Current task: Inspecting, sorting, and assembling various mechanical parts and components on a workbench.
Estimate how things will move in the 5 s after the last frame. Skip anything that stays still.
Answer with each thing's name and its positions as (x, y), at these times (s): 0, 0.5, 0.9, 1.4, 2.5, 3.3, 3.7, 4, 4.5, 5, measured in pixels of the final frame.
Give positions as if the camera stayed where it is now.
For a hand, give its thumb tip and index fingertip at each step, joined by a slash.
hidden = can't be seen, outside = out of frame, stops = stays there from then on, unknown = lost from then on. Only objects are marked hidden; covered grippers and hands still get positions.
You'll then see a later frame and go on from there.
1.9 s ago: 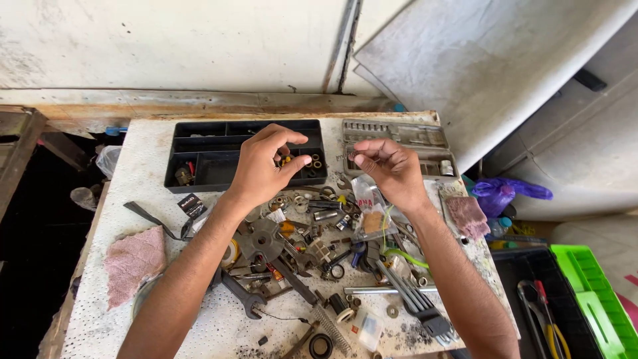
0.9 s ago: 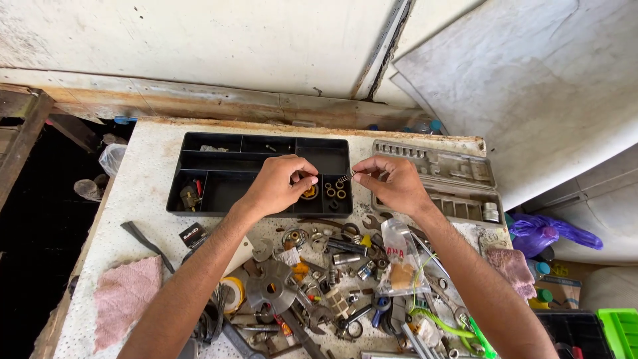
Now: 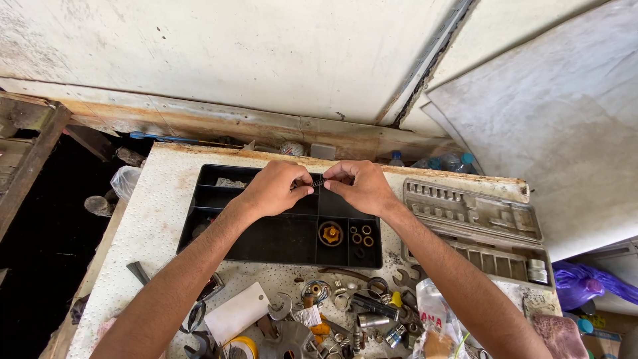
chrome offset ring wrench: hidden hidden hidden hidden (474, 352) (476, 352) outside (504, 334) (424, 293) (342, 289)
left hand: (312, 191)/(307, 186) (302, 190)/(294, 176) (311, 214)/(304, 195) (361, 295)/(354, 270) (455, 333)/(450, 320) (447, 313)/(440, 303) (441, 322)/(420, 314) (457, 348)/(435, 334) (392, 325)/(393, 329) (297, 332)/(295, 332)
right hand: (328, 185)/(327, 178) (325, 188)/(323, 180) (337, 219)/(338, 207) (412, 335)/(411, 305) outside outside outside (503, 352)/(520, 353) (445, 299)/(433, 304) (379, 297)/(363, 282)

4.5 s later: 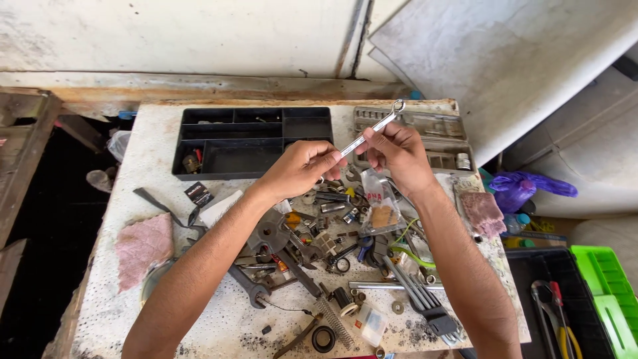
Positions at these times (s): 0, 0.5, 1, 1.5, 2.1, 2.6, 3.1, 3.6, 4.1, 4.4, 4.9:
chrome offset ring wrench: (361, 141) (305, 142) (279, 155) (326, 155) (432, 171) (451, 172) (438, 159) (381, 137) (333, 157) (305, 170) (292, 144)
small dirty mauve rag: (481, 212) (481, 212) (481, 212) (481, 212) (481, 212) (473, 202) (489, 189) (349, 155) (313, 159) (322, 159) (296, 138)
left hand: (338, 155)/(343, 166) (276, 160)/(275, 165) (255, 171)/(245, 169) (301, 170)/(292, 169) (428, 180)/(421, 183) (446, 180)/(444, 182) (429, 171)/(432, 172) (348, 166)/(348, 164) (292, 176)/(289, 165) (293, 180)/(279, 181) (296, 131)/(289, 146)
right hand: (369, 132)/(364, 141) (326, 133)/(316, 130) (313, 144)/(303, 139) (348, 142)/(346, 149) (475, 183)/(474, 173) (474, 216)/(479, 205) (490, 187)/(497, 185) (362, 171)/(357, 145) (334, 169)/(321, 154) (341, 166)/(328, 150) (316, 144)/(307, 125)

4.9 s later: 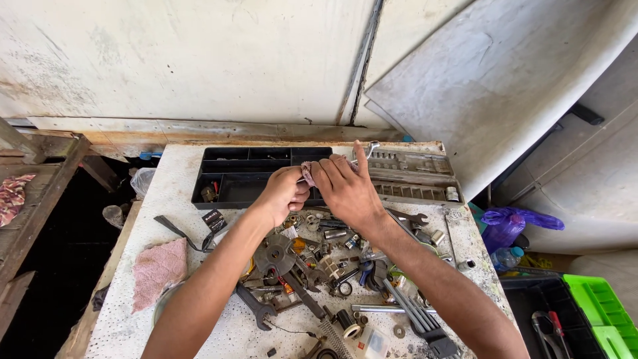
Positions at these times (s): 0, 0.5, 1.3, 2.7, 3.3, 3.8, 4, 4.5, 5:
chrome offset ring wrench: (302, 179) (321, 189) (314, 209) (408, 206) (439, 217) (437, 216) (432, 216) (420, 204) (364, 173)
small dirty mauve rag: (308, 174) (341, 182) (337, 199) (460, 211) (463, 249) (470, 243) stops
thin metal needle file: (451, 238) (451, 238) (451, 238) (451, 238) (451, 238) (451, 238) (457, 257) (452, 234) (428, 204)
left hand: (307, 168)/(301, 181) (307, 191)/(306, 212) (301, 220)/(293, 221) (403, 213)/(407, 216) (433, 225)/(440, 225) (431, 226)/(439, 224) (425, 226)/(433, 224) (415, 211)/(420, 214) (361, 176)/(369, 174)
right hand: (325, 179)/(318, 163) (353, 179)/(348, 171) (349, 203)/(333, 188) (473, 204)/(477, 198) (472, 246)/(481, 224) (446, 240)/(455, 243) (447, 239)/(455, 245) (440, 223)/(450, 225) (428, 175)/(430, 177)

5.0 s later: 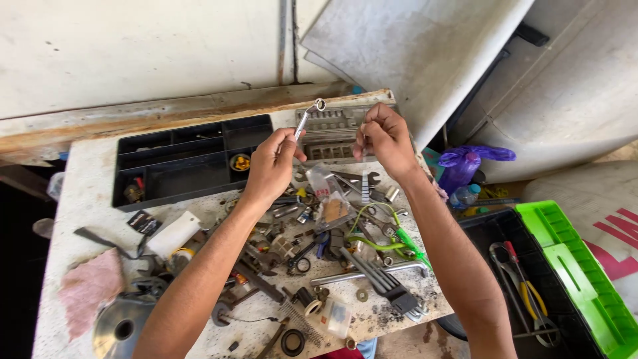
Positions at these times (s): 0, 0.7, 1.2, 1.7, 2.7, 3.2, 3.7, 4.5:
chrome offset ring wrench: (297, 134) (186, 147) (205, 152) (247, 138) (244, 132) (216, 138) (206, 132) (204, 131)
thin metal needle file: (364, 158) (205, 148) (198, 145) (225, 138) (223, 134) (222, 132) (228, 154) (233, 144)
left hand: (293, 137)/(303, 133) (184, 156)/(187, 154) (203, 160)/(198, 155) (241, 155)/(238, 147) (235, 148)/(233, 141) (214, 148)/(208, 144) (204, 141)/(202, 138) (203, 144)/(198, 143)
right hand: (366, 124)/(368, 126) (240, 155)/(233, 147) (232, 153)/(226, 139) (256, 149)/(252, 142) (258, 138)/(256, 133) (254, 142)/(250, 136) (258, 160)/(254, 157) (265, 153)/(262, 151)

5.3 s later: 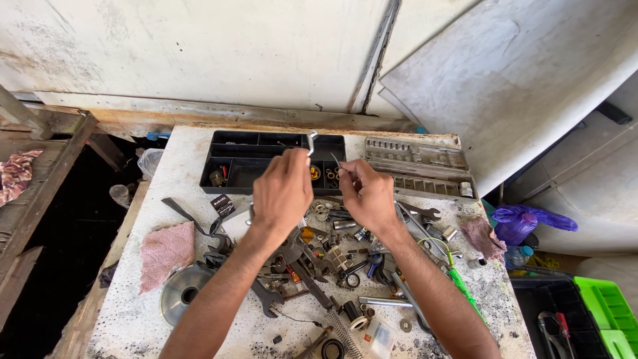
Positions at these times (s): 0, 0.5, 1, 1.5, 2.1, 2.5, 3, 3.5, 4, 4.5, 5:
chrome offset ring wrench: (309, 153) (329, 167) (330, 173) (332, 190) (337, 167) (341, 164) (395, 183) (438, 200) (441, 201) (428, 195) (353, 172)
thin metal needle file: (337, 162) (350, 153) (364, 144) (379, 148) (398, 153) (403, 158) (448, 160) (484, 244) (463, 242) stops
left hand: (305, 161)/(302, 159) (324, 176)/(320, 174) (327, 178)/(330, 178) (321, 193)/(333, 194) (314, 183)/(316, 171) (321, 178)/(319, 166) (385, 194)/(391, 181) (432, 209)/(435, 199) (435, 211)/(439, 205) (414, 206)/(419, 199) (307, 171)/(321, 179)
right hand: (345, 174)/(344, 168) (342, 171)/(343, 166) (357, 150)/(350, 149) (364, 144)/(356, 152) (388, 143)/(378, 133) (392, 149)/(386, 139) (434, 160)/(425, 156) (475, 215)/(472, 208) (460, 227)/(462, 224) (471, 174)/(462, 163) (389, 148)/(382, 142)

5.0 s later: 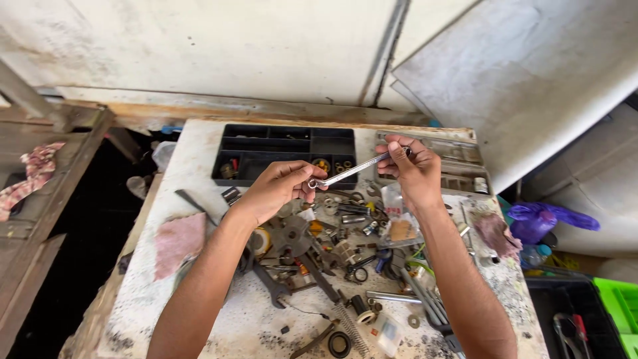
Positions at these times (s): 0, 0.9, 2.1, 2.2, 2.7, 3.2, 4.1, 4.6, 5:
chrome offset ring wrench: (357, 169) (305, 163) (440, 189) (454, 194) (545, 236) (637, 295) outside outside outside
left hand: (310, 168)/(324, 176) (268, 159)/(271, 152) (413, 168)/(422, 154) (428, 173)/(438, 159) (516, 207)/(530, 198) (612, 261)/(628, 257) (609, 333)/(615, 330) (589, 332)/(594, 331) (585, 325)/(591, 321)
right hand: (394, 145)/(387, 138) (333, 187)/(327, 177) (454, 210)/(450, 202) (467, 215)/(463, 207) (557, 257)/(550, 251) outside outside outside outside

